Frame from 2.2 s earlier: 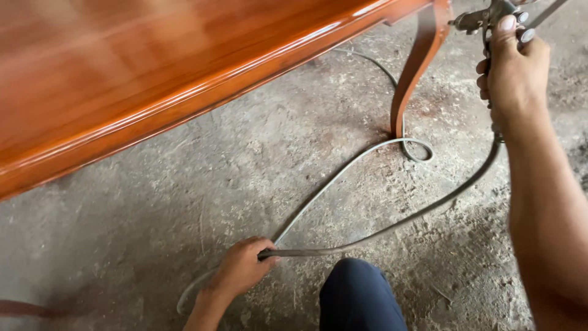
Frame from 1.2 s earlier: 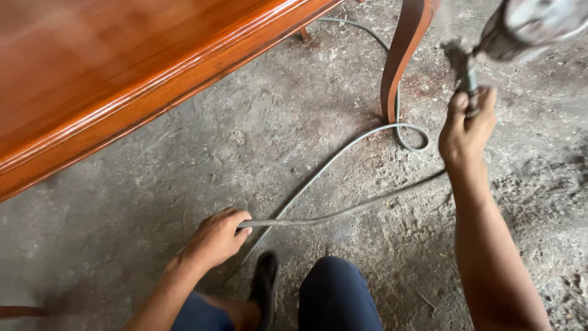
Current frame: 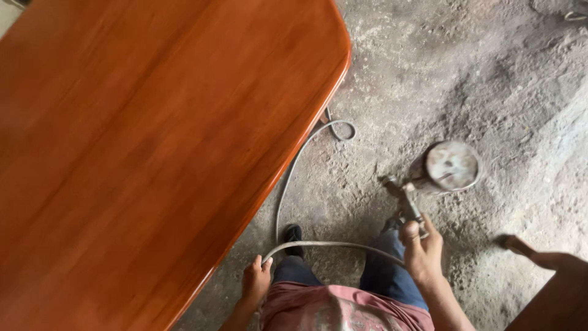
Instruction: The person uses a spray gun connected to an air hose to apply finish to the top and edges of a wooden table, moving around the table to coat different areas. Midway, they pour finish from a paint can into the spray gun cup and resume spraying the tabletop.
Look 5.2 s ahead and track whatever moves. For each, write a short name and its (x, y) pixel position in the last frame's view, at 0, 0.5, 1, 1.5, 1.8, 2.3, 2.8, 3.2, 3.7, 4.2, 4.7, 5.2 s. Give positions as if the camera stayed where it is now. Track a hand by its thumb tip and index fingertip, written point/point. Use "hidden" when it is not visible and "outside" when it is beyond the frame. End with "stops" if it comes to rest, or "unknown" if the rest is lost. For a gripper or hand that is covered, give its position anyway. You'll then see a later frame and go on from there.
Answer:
spray gun with paint cup: (411, 195) (438, 153) outside outside outside outside outside outside outside outside outside outside
gray air hose: (312, 243) (350, 222) (358, 179) (401, 158) (414, 95) (391, 49) (374, 14) outside outside outside outside outside
round spray cup lid: (453, 165) (439, 114) outside outside outside outside outside outside outside outside outside outside
left hand: (270, 256)/(263, 262) (318, 248)/(313, 252) (347, 210)/(342, 220) (415, 194)/(420, 205) (529, 117)/(540, 125) (423, 64)/(433, 69) (408, 25)/(414, 32) outside outside outside outside outside
right hand: (411, 226)/(402, 213) (458, 178)/(448, 162) (452, 5)/(436, 18) outside outside outside outside outside outside outside outside outside

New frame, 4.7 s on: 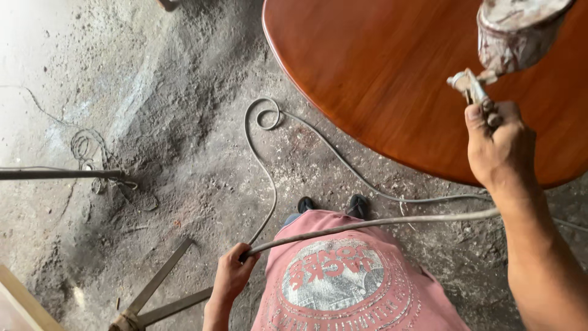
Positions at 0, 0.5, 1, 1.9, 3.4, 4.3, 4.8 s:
spray gun with paint cup: (480, 87) (448, 204) (487, 320) outside outside outside outside
gray air hose: (303, 236) (296, 263) (259, 289) (362, 323) outside outside outside
round spray cup lid: (526, 9) (501, 158) (580, 320) outside outside outside outside
left hand: (256, 254)/(250, 252) (257, 282)/(250, 284) outside outside/(361, 328) outside outside outside
right hand: (470, 107)/(480, 122) (446, 226)/(442, 230) outside/(463, 326) outside outside outside outside

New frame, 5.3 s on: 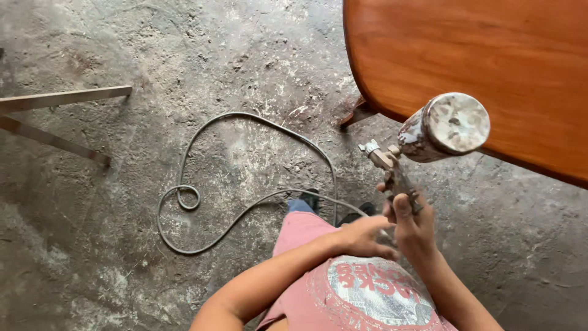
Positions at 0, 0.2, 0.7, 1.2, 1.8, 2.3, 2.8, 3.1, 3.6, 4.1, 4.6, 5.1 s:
spray gun with paint cup: (399, 165) (393, 151) (435, 146) (555, 199) outside outside outside outside outside (533, 147) (413, 118) outside
gray air hose: (276, 193) (275, 201) (320, 220) (370, 222) (526, 256) outside outside outside (555, 257) (409, 230) (375, 239) (481, 255)
round spray cup lid: (458, 122) (450, 106) (498, 103) outside outside outside outside outside outside outside (434, 54) outside
left hand: (393, 256)/(399, 232) (382, 254)/(383, 244) (299, 212)/(302, 209) (344, 213)/(341, 209) (489, 239)/(483, 233) outside outside outside (529, 254)/(520, 248) (393, 245)/(387, 241) (370, 255)/(364, 252) (470, 239)/(464, 218)
right hand: (403, 199)/(384, 192) (392, 177)/(376, 179) (434, 164)/(418, 173) (550, 214)/(523, 219) outside outside outside outside outside (540, 163)/(515, 177) (423, 134)/(407, 143) outside

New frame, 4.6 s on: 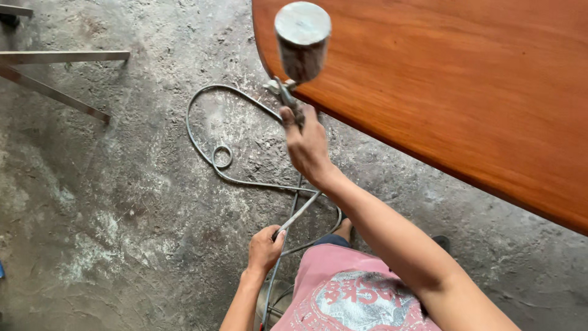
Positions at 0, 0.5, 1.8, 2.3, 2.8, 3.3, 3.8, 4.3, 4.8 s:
spray gun with paint cup: (288, 92) (513, 225) outside outside outside outside outside outside outside
gray air hose: (294, 218) (385, 247) hidden hidden outside outside outside outside outside
round spray cup lid: (302, 23) outside outside outside outside hidden hidden hidden hidden
left hand: (283, 231)/(280, 228) (377, 230)/(378, 209) outside outside outside outside outside outside outside
right hand: (287, 108)/(293, 118) (488, 257)/(489, 244) outside outside outside unknown

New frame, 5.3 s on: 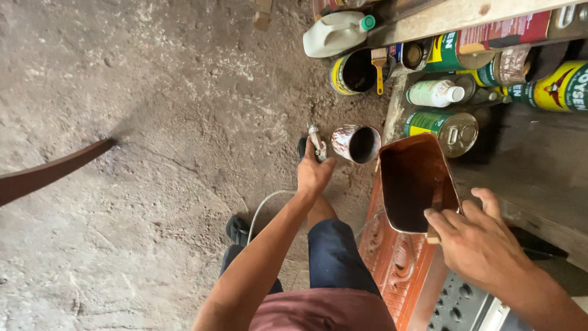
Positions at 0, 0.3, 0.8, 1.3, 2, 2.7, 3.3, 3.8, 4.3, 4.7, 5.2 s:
spray gun with paint cup: (327, 145) (334, 148) (341, 154) (346, 155) (353, 155) (315, 131) (309, 123) (301, 116) (253, 136) (215, 205) outside
gray air hose: (262, 204) (260, 209) (260, 210) (261, 210) (268, 205) hidden hidden hidden (228, 262) outside outside
round spray cup lid: hidden hidden hidden hidden hidden hidden hidden hidden outside (238, 190) outside
open rectangular red paint can: (419, 184) (423, 192) (432, 196) (435, 197) (433, 198) (400, 121) (401, 96) (383, 104) (383, 104) (383, 104) hidden
left hand: (332, 158)/(309, 136) (340, 161)/(314, 139) (349, 166)/(321, 143) (354, 168)/(324, 146) (360, 164)/(331, 144) (320, 146)/(306, 128) (316, 137)/(303, 123) (310, 129)/(293, 113) (267, 143)/(257, 133) (233, 214)/(220, 197) outside
right hand: (447, 234)/(427, 210) (458, 245)/(432, 216) (461, 251)/(446, 227) (469, 251)/(451, 225) (464, 250)/(442, 221) (389, 143)/(396, 132) (384, 118)/(401, 99) (385, 75)/(401, 55) outside (245, 204)/(220, 177) outside

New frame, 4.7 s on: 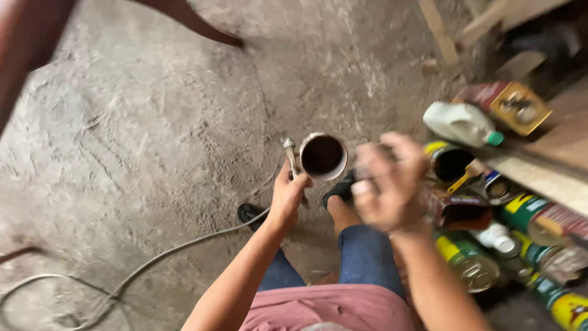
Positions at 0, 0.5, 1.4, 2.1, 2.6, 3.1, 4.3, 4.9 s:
spray gun with paint cup: (300, 158) (26, 327) outside outside outside outside outside outside
gray air hose: (170, 251) outside outside outside outside outside outside outside
round spray cup lid: (369, 167) outside outside hidden hidden outside outside outside
left hand: (308, 175)/(305, 156) (85, 299)/(80, 277) outside outside/(64, 328) outside outside outside outside
right hand: (362, 180)/(368, 149) outside outside outside outside outside outside outside

